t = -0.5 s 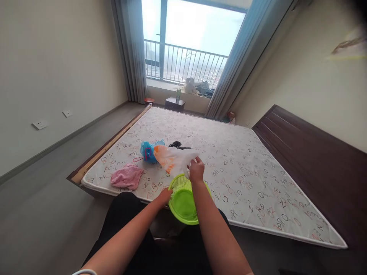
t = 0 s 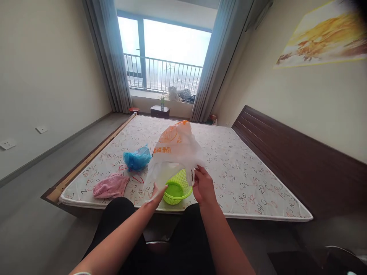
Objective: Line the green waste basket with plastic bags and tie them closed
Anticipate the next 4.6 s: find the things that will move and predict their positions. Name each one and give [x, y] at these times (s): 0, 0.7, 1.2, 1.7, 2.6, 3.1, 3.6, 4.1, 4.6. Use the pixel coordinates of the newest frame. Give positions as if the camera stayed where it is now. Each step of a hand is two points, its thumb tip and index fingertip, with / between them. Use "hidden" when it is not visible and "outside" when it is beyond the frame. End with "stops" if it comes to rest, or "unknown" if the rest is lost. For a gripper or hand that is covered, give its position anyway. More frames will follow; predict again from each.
white plastic bag with orange print: [175, 155] [170, 168] [175, 171] [179, 180] [179, 185] [179, 184] [184, 180] [177, 187] [176, 187]
right hand: [193, 170]/[195, 165] [192, 183]/[202, 169] [187, 173]/[194, 165] [182, 192]/[179, 188] [201, 186]/[201, 186] [213, 187]/[214, 191] [205, 181]/[204, 190] [205, 186]/[206, 196] [201, 182]/[201, 189]

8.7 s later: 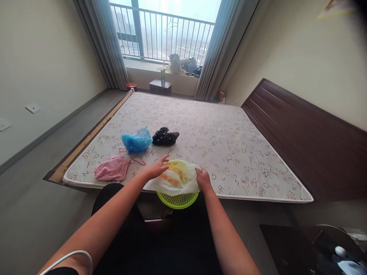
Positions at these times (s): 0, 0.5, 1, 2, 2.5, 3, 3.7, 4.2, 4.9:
white plastic bag with orange print: [175, 179] [176, 186] [176, 180] [175, 173] [179, 173] [160, 186] [155, 184] [158, 178] [155, 180]
green waste basket: [178, 191] [179, 190] [181, 185] [176, 177] [179, 177] [160, 189] [156, 185] [158, 180] [154, 182]
left hand: [167, 167]/[168, 156] [163, 175]/[166, 170] [166, 176]/[168, 171] [165, 176]/[165, 172] [169, 179]/[171, 167] [175, 181]/[174, 179] [165, 187]/[167, 180] [168, 172]/[168, 175] [160, 161]/[162, 155]
right hand: [196, 168]/[193, 169] [202, 181]/[201, 180] [189, 192]/[181, 185] [196, 190]/[192, 189] [192, 182]/[196, 176] [180, 187]/[177, 180] [175, 182]/[172, 177] [176, 181]/[173, 177] [168, 182]/[170, 177]

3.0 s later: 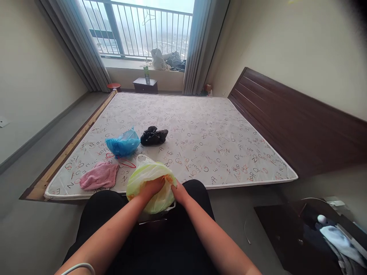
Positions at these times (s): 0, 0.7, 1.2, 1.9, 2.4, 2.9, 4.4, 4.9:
white plastic bag with orange print: [151, 187] [147, 186] [149, 179] [144, 182] [148, 182] [154, 182] stops
green waste basket: [151, 190] [146, 187] [148, 182] [144, 184] [148, 185] [154, 185] [154, 183] [156, 182]
left hand: [166, 180]/[165, 178] [159, 187]/[159, 180] [159, 172]/[159, 174] [148, 162]/[150, 155] [137, 167]/[138, 169] [138, 172]/[137, 170] [139, 170]/[139, 169] [140, 158]/[141, 156]
right hand: [172, 185]/[168, 178] [166, 181]/[163, 176] [167, 180]/[165, 176] [159, 182]/[161, 176] [171, 176]/[171, 167] [173, 173]/[173, 166] stops

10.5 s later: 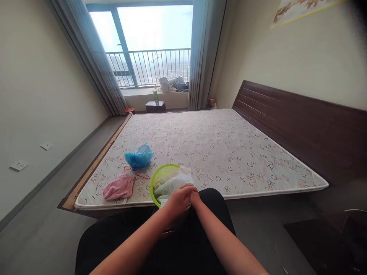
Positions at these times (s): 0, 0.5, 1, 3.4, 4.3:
white plastic bag with orange print: [175, 186] [166, 184] [166, 182] [181, 186] [171, 196]
left hand: [189, 193]/[196, 192] [136, 163]/[129, 158] [133, 163]/[133, 166] [173, 181]/[176, 175] [176, 180]/[180, 186]

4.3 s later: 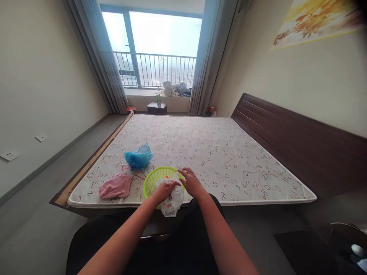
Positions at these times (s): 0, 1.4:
white plastic bag with orange print: [171, 197] [166, 191]
left hand: [177, 182]/[180, 188] [167, 175]/[166, 181]
right hand: [181, 179]/[177, 170] [168, 190]/[169, 194]

